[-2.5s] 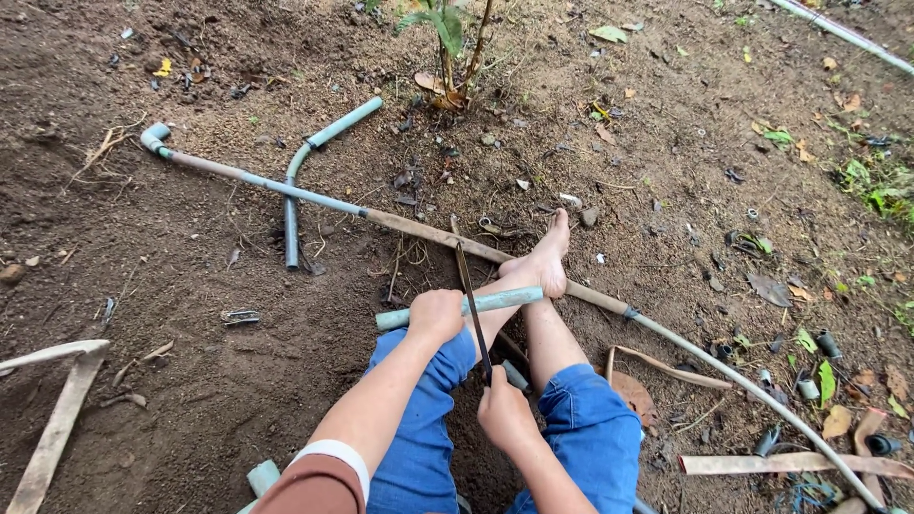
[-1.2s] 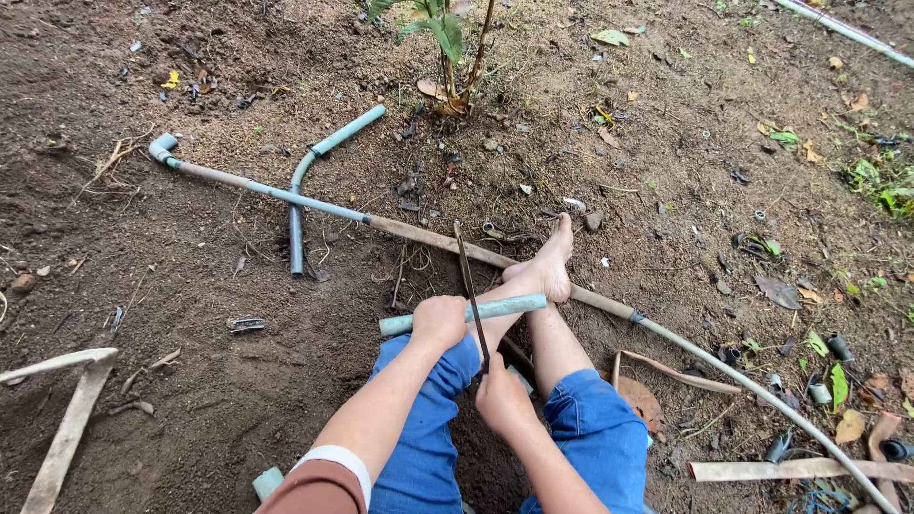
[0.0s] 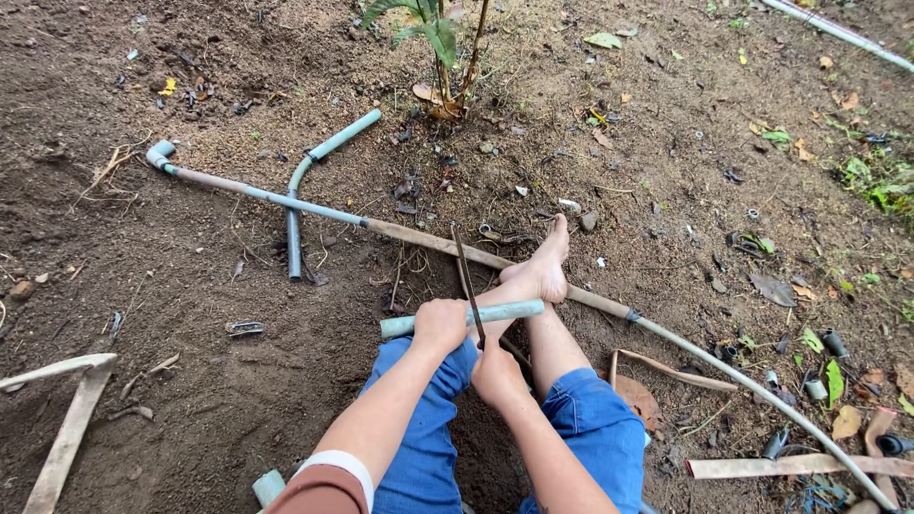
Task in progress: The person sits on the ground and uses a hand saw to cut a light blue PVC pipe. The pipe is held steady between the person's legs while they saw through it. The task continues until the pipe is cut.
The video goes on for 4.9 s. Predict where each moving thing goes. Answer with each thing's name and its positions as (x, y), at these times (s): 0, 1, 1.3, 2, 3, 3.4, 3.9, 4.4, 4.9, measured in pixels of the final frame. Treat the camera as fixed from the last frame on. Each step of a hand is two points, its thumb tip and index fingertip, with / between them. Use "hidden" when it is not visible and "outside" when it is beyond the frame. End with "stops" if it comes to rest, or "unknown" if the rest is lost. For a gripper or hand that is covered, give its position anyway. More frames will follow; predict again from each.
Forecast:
right hand: (485, 359)/(485, 351) (485, 374)/(491, 367) (487, 389)/(492, 384) (482, 364)/(486, 348) (480, 364)/(483, 352) (484, 366)/(488, 350) (484, 369)/(490, 364) (480, 362)/(488, 351) (481, 357)/(482, 350)

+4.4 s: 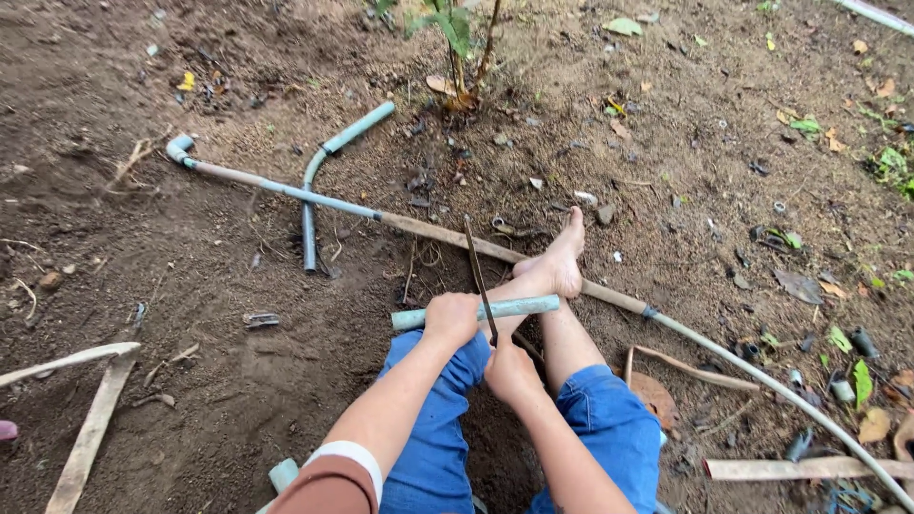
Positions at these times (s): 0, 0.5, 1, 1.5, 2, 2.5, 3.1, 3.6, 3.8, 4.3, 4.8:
right hand: (493, 354)/(501, 343) (494, 348)/(496, 341) (496, 354)/(499, 339) (492, 353)/(492, 345) (488, 348)/(494, 346) (490, 352)/(496, 344) (496, 366)/(496, 360) (495, 368)/(496, 361) (495, 354)/(494, 347) stops

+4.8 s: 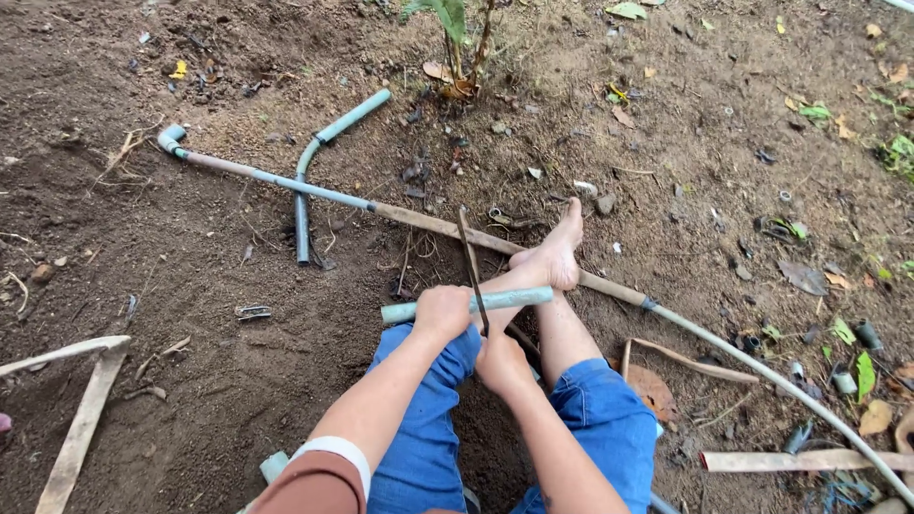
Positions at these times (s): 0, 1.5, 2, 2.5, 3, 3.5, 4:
dark hand saw: (474, 276) (466, 271) (469, 277) (468, 296) (470, 277) stops
right hand: (488, 341)/(488, 334) (481, 343)/(480, 338) (481, 348)/(483, 336) (488, 371)/(486, 364) (480, 348)/(487, 339) stops

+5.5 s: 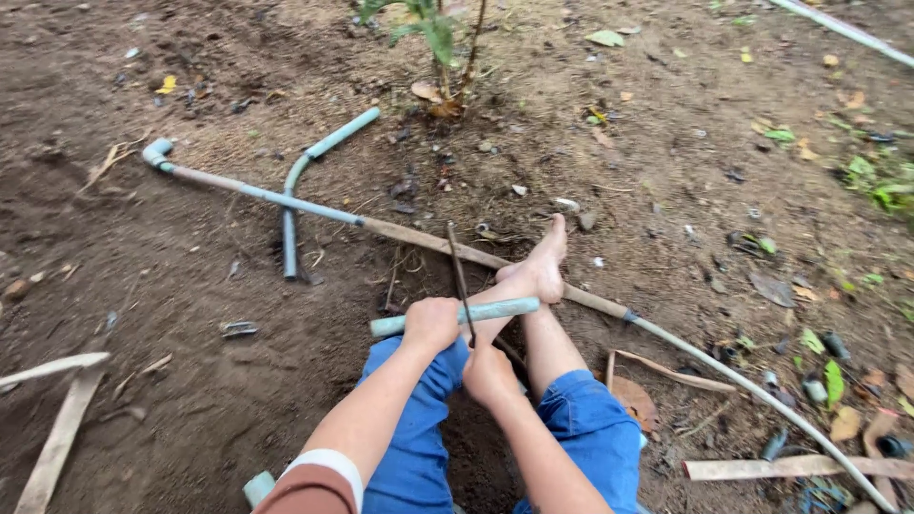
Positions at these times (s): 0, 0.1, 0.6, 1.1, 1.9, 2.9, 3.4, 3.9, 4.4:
right hand: (474, 357)/(481, 342) (476, 368)/(485, 358) (475, 369)/(484, 361) (479, 372)/(485, 357) (470, 349)/(474, 334) (474, 349)/(480, 342) (469, 353)/(476, 347) (470, 354)/(477, 342) (477, 375)/(481, 366)

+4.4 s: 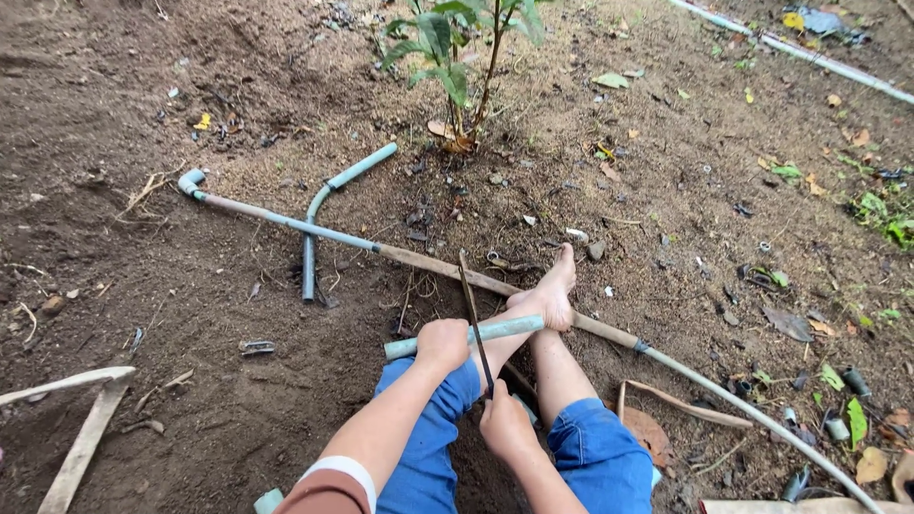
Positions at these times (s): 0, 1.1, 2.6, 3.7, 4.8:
right hand: (490, 406)/(495, 398) (486, 382)/(486, 378) (488, 393)/(494, 386) (492, 408)/(498, 400) (493, 401)/(498, 393)

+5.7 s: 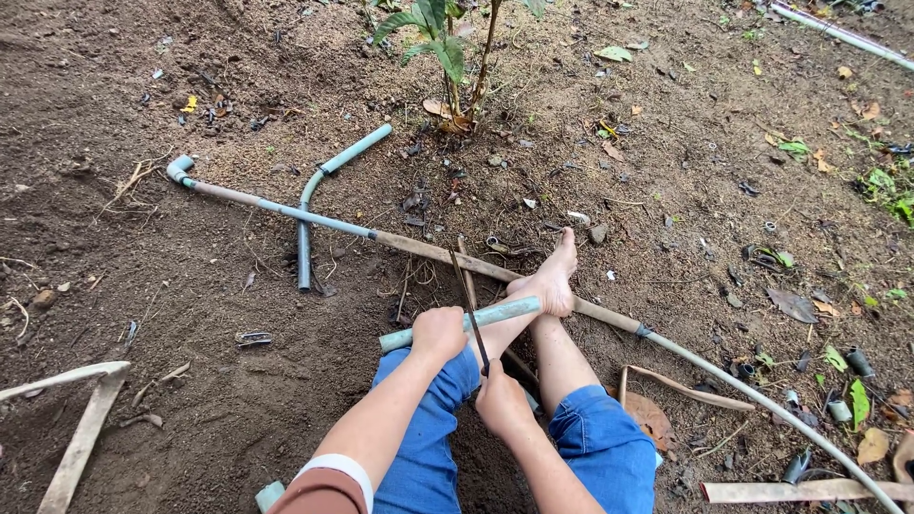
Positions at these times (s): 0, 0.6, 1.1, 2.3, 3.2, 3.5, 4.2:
dark hand saw: (470, 313) (471, 315) (470, 315) (477, 330) (477, 316) (472, 301) (480, 325)
right hand: (484, 380)/(490, 378) (485, 383)/(491, 377) (486, 384)/(490, 380) (492, 403)/(496, 397) (488, 387)/(494, 379) (485, 369)/(489, 364) (492, 403)/(495, 394)

